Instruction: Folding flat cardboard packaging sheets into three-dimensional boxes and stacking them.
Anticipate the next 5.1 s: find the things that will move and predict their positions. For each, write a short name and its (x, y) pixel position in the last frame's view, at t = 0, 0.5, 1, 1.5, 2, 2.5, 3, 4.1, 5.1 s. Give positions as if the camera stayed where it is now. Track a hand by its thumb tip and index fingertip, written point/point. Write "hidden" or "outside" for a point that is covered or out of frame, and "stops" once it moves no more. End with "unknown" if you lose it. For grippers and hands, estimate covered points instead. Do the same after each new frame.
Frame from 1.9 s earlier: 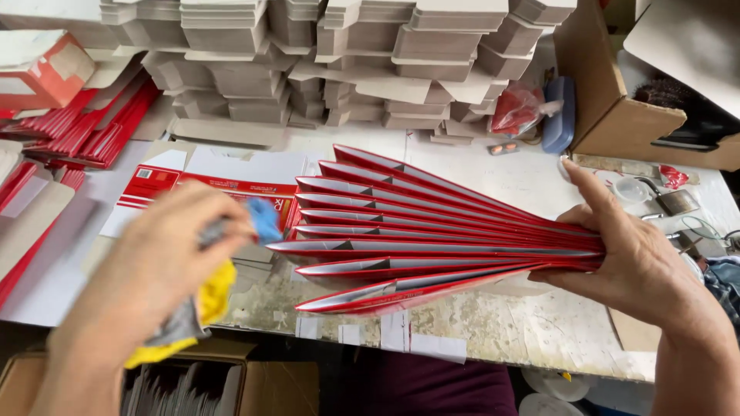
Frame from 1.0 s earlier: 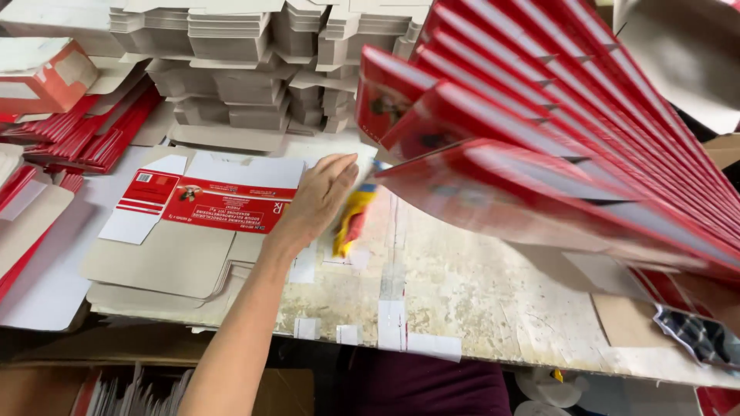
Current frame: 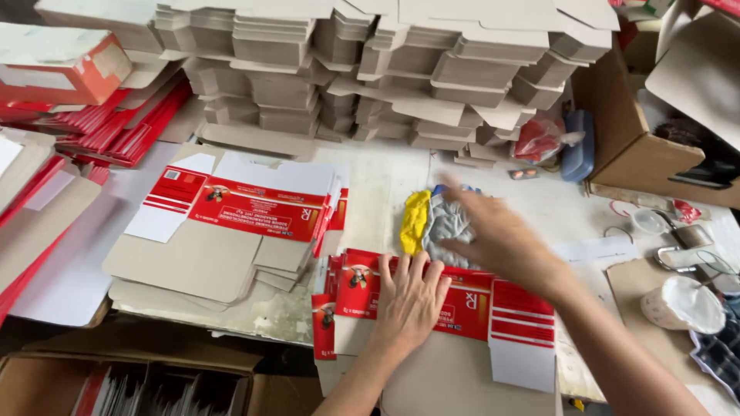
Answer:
bunch of folded red cartons: (434, 329) (446, 321) (362, 272) stops
red and white printed carton sheet: (231, 216) (240, 216) (384, 294) (407, 309) (556, 319) (569, 346) (457, 335) (438, 322) (458, 322)
left hand: (447, 278)/(437, 267) (451, 286)/(445, 255) (435, 285)/(427, 255) (397, 265)/(392, 237) (402, 268)/(400, 238) (426, 285)/(412, 248) (362, 263)/(381, 243) (381, 293)/(367, 253) (431, 332)/(375, 272)
right hand: (437, 253)/(436, 178) (296, 258)/(248, 235) (520, 286)/(520, 212) (496, 290)/(541, 217) (676, 336)/outside (653, 346)/(734, 271) (533, 311)/(590, 253) (488, 314)/(540, 261) (544, 308)/(577, 259)

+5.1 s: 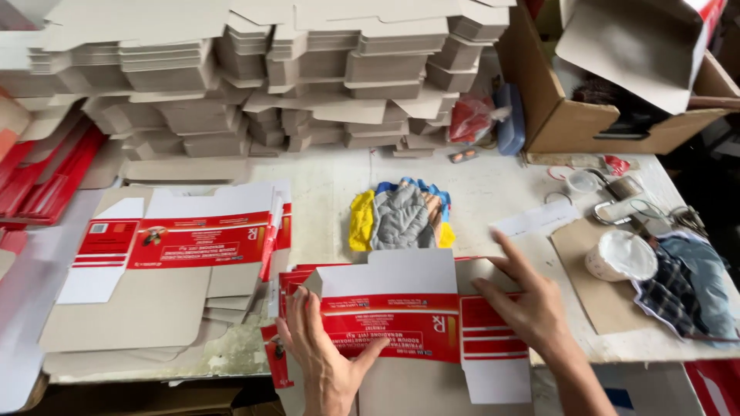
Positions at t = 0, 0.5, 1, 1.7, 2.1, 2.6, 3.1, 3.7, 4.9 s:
bunch of folded red cartons: (289, 318) (289, 318) (289, 318) (289, 318) (289, 318) (289, 318) (289, 318) (289, 318) (392, 311)
red and white printed carton sheet: (399, 329) (398, 323) (399, 326) (398, 323) (393, 332) (395, 355) (404, 351) (425, 352) (388, 347)
left hand: (385, 340)/(311, 300) (382, 336)/(320, 288) (381, 336)/(318, 288) (385, 335)/(325, 314) (383, 342)/(319, 314) (373, 303)/(383, 250) (419, 357)/(389, 347) (443, 351)/(418, 343) (385, 366)/(351, 269)
right hand: (481, 286)/(498, 232) (648, 274)/(617, 253) (540, 270)/(503, 256) (378, 307)/(331, 284) (430, 299)/(428, 262) (465, 326)/(541, 279) (456, 378)/(429, 290) (426, 323)/(367, 246) (416, 324)/(425, 238)

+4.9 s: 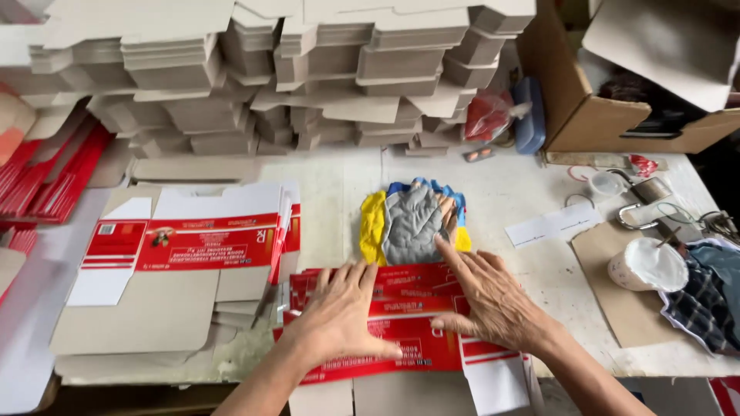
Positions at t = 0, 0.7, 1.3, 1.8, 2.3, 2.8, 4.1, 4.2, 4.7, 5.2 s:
bunch of folded red cartons: (410, 312) (405, 363) (427, 315) (427, 280) (408, 273) (395, 277) (372, 293) (374, 298) (365, 286) (365, 262)
red and white printed carton sheet: (399, 344) (399, 371) hidden hidden hidden hidden hidden hidden hidden hidden
left hand: (394, 362)/(366, 262) (388, 374)/(358, 310) (403, 378)/(381, 280) (415, 310)/(397, 257) (389, 323)/(367, 235) (395, 351)/(364, 205) (405, 332)/(390, 241) (398, 336)/(390, 256) (409, 354)/(448, 249) (407, 330)/(440, 220)
right hand: (430, 324)/(445, 236) (457, 366)/(423, 261) (499, 387)/(477, 232) (413, 300)/(427, 210) (460, 342)/(463, 210) (504, 234)/(487, 131) (473, 330)/(559, 233) (467, 335)/(560, 249) (581, 322)/(584, 262) (572, 304)/(560, 264)

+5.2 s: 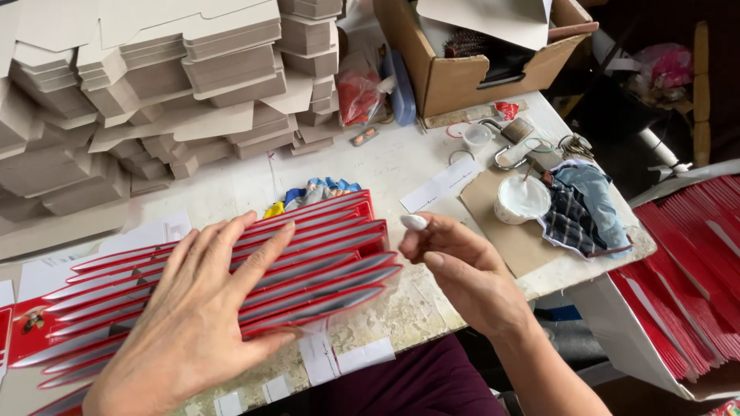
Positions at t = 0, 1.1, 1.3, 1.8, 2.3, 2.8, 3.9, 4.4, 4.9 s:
bunch of folded red cartons: (231, 289) (241, 272) (238, 275) (231, 284) (230, 317) (224, 313) (221, 308) (214, 304) (231, 329)
left hand: (290, 342)/(282, 224) (296, 323)/(285, 208) (303, 328)/(285, 208) (297, 336)/(286, 219) (296, 363)/(284, 248) (296, 365)/(282, 248) (290, 336)/(276, 230) (289, 320)/(258, 237) (296, 372)/(271, 277)
right hand: (430, 262)/(413, 229) (398, 235)/(385, 182) (400, 252)/(367, 215) (503, 225)/(508, 178) (525, 264)/(521, 217) (508, 249)/(516, 212) (440, 327)/(472, 202) (301, 367)/(256, 253) (95, 338)/outside

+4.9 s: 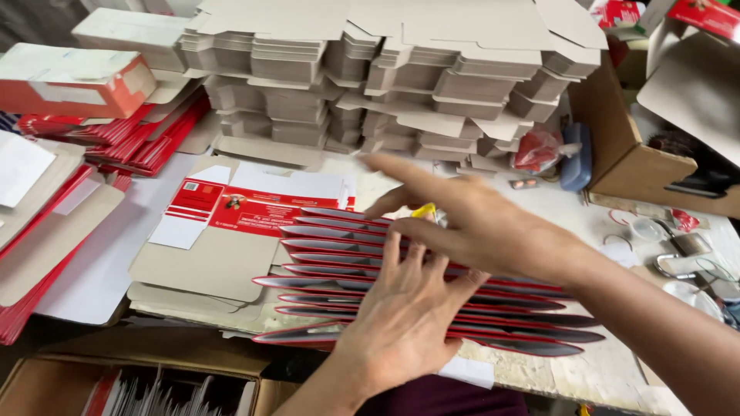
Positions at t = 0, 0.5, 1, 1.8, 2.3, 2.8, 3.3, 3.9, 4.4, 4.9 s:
bunch of folded red cartons: (428, 283) (424, 279) (424, 273) (421, 302) (406, 331) (403, 329) (452, 276) (445, 319) stops
left hand: (458, 345)/(488, 262) (455, 322)/(499, 253) (451, 313)/(487, 239) (495, 330)/(501, 285) (497, 364)/(511, 319) (473, 325)/(475, 281) (467, 328)/(455, 254) (322, 265)/(332, 253) (324, 264)/(334, 256) (324, 269)/(332, 261)
right hand: (397, 234)/(369, 148) (339, 206)/(294, 154) (342, 204)/(315, 150) (341, 240)/(302, 184) (323, 280)/(291, 206) (472, 322)/(444, 193) (538, 333)/(559, 223) (545, 354)/(564, 241) (550, 360)/(567, 248) (553, 362)/(567, 250)

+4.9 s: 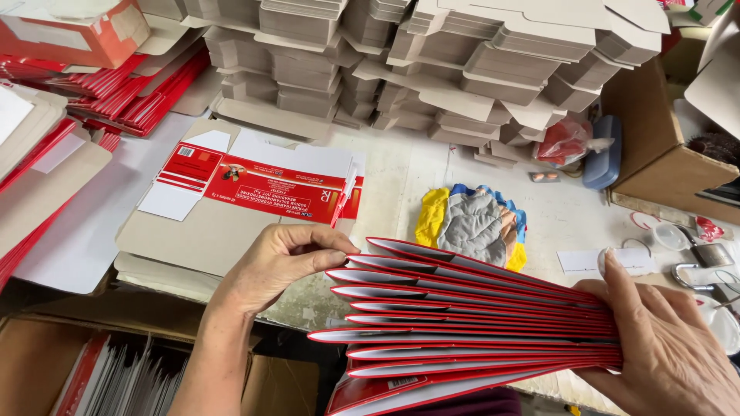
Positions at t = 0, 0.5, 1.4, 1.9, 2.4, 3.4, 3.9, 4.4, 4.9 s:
bunch of folded red cartons: (468, 324) (466, 324) (466, 320) (466, 320) (465, 318) (508, 319) (495, 323) (498, 315) (498, 317)
left hand: (339, 259)/(347, 250) (340, 263)/(347, 254) (337, 239)/(352, 244) (343, 259)/(345, 254) (293, 221)/(312, 213) (522, 312)/(528, 261) (541, 331)/(556, 285) (547, 337)/(545, 297) (552, 348)/(548, 299)
right hand: (576, 367)/(613, 255) (577, 368)/(613, 253) (572, 365)/(609, 252) (574, 367)/(608, 252) (569, 363)/(608, 252) (433, 254)/(375, 244) (420, 244)/(365, 229) (427, 252)/(361, 228) (412, 240)/(358, 226)

